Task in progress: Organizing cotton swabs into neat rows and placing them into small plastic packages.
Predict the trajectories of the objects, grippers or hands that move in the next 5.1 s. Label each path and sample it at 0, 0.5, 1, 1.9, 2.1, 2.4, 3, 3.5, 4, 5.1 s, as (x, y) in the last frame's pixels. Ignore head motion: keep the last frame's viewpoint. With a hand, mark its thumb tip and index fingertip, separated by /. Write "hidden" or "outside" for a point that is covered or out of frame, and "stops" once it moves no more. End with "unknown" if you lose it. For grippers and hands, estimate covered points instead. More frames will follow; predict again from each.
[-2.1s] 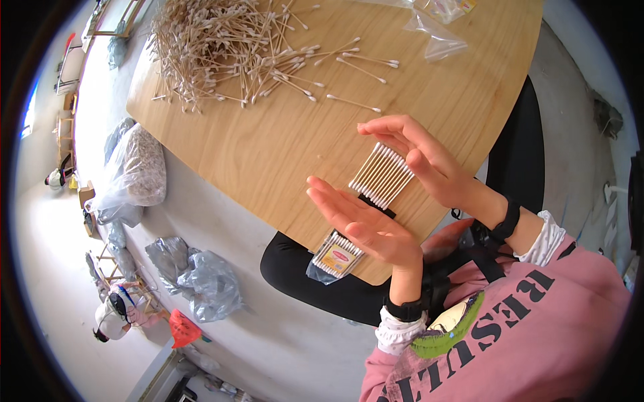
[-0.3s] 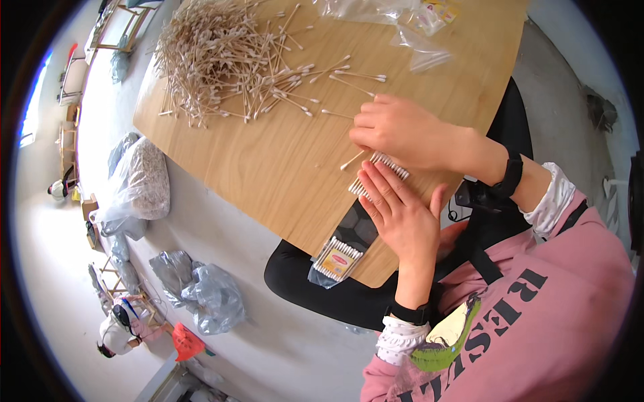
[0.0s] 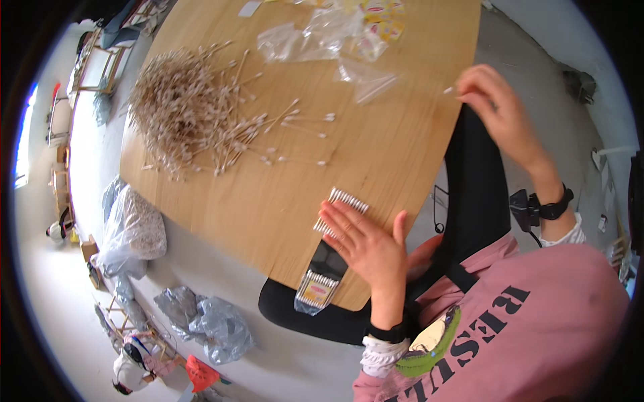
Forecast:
row of cotton swabs: (341, 213) (336, 218) (336, 218) (339, 223) (344, 224) (349, 219) (339, 214) (330, 209) (325, 214) (324, 212)
wooden cotton swab: (302, 161) (302, 161) (307, 189) hidden hidden hidden hidden hidden hidden hidden
left hand: (403, 210)/(334, 204) (379, 222)/(309, 220) (368, 232)/(306, 239) (305, 265)/(284, 231) (310, 269)/(287, 232) (398, 224)/(323, 219) unknown
right hand: (467, 96)/(463, 90) (461, 80)/(457, 68) (331, 172)/(320, 172) (353, 191)/(324, 178) (358, 199)/(329, 182) (385, 173)/(352, 154) (384, 192)/(359, 163) (366, 185)/(337, 159) (334, 176)/(301, 167) (354, 219)/(353, 211)

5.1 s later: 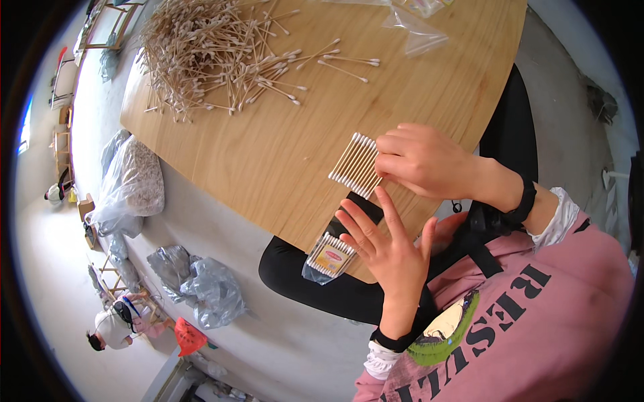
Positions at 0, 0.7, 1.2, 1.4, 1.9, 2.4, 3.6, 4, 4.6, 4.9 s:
row of cotton swabs: (358, 165) (358, 165) (358, 165) (364, 160) (361, 173) (371, 165) (373, 166) (373, 166) (374, 165) (368, 168)
wooden cotton swab: hidden hidden (390, 177) (429, 146) (529, 87) hidden hidden hidden hidden hidden
left hand: (432, 219)/(377, 190) (429, 212)/(383, 186) (438, 202)/(365, 178) (439, 199)/(369, 174) (401, 193)/(328, 158) (431, 177)/(353, 152) unknown
right hand: (387, 177)/(388, 168) (390, 173)/(389, 164) (401, 171)/(403, 167) (452, 139)/(455, 134) (546, 89)/(549, 88) (404, 137)/(394, 132) (415, 143)/(406, 153) (411, 145)/(405, 155) (407, 170)/(382, 135) (401, 146)/(378, 106)

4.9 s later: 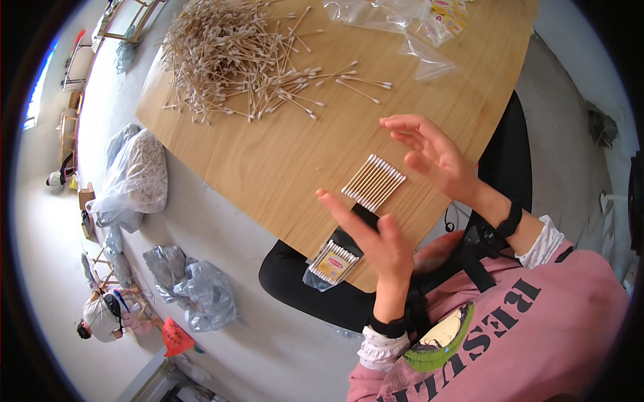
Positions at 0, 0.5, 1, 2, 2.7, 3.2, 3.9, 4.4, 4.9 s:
left hand: (391, 209)/(326, 192) (329, 222)/(302, 191) (432, 190)/(361, 171) (437, 191)/(365, 171) (431, 205)/(357, 179) unknown
right hand: (404, 163)/(385, 127) (402, 140)/(360, 129) (388, 155)/(388, 150) (416, 188)/(422, 176) (431, 172)/(426, 177) (419, 169)/(417, 179) (427, 167)/(419, 179) (412, 165)/(415, 175) (415, 170)/(420, 178)

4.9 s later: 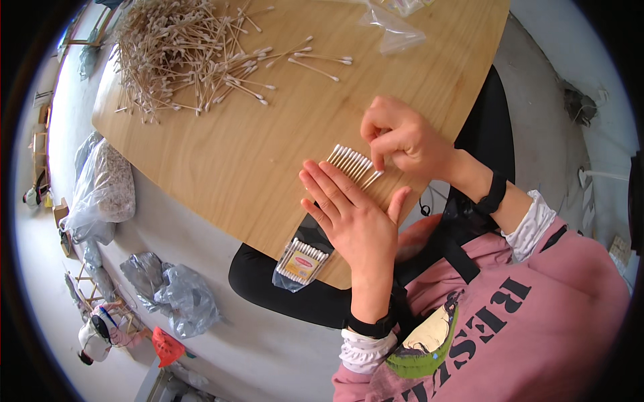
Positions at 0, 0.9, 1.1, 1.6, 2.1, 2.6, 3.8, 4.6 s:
row of cotton swabs: (347, 171) (351, 173) (350, 173) (350, 172) (352, 174) (351, 173) (337, 184) (325, 191)
right hand: (384, 153)/(391, 162) (381, 145)/(375, 156) (380, 147)/(374, 159) (374, 145)/(368, 153) (376, 140)/(361, 150) (368, 140)/(357, 148) (315, 165)/(287, 132) (303, 171)/(274, 143)

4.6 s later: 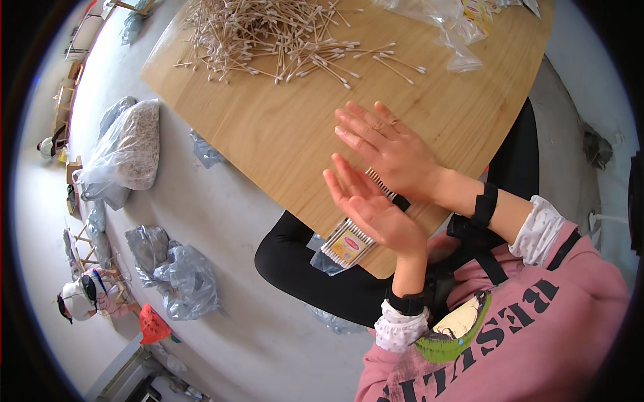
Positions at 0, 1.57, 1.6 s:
left hand: (345, 203)/(324, 171) (332, 226)/(312, 197) (322, 234)/(304, 209)

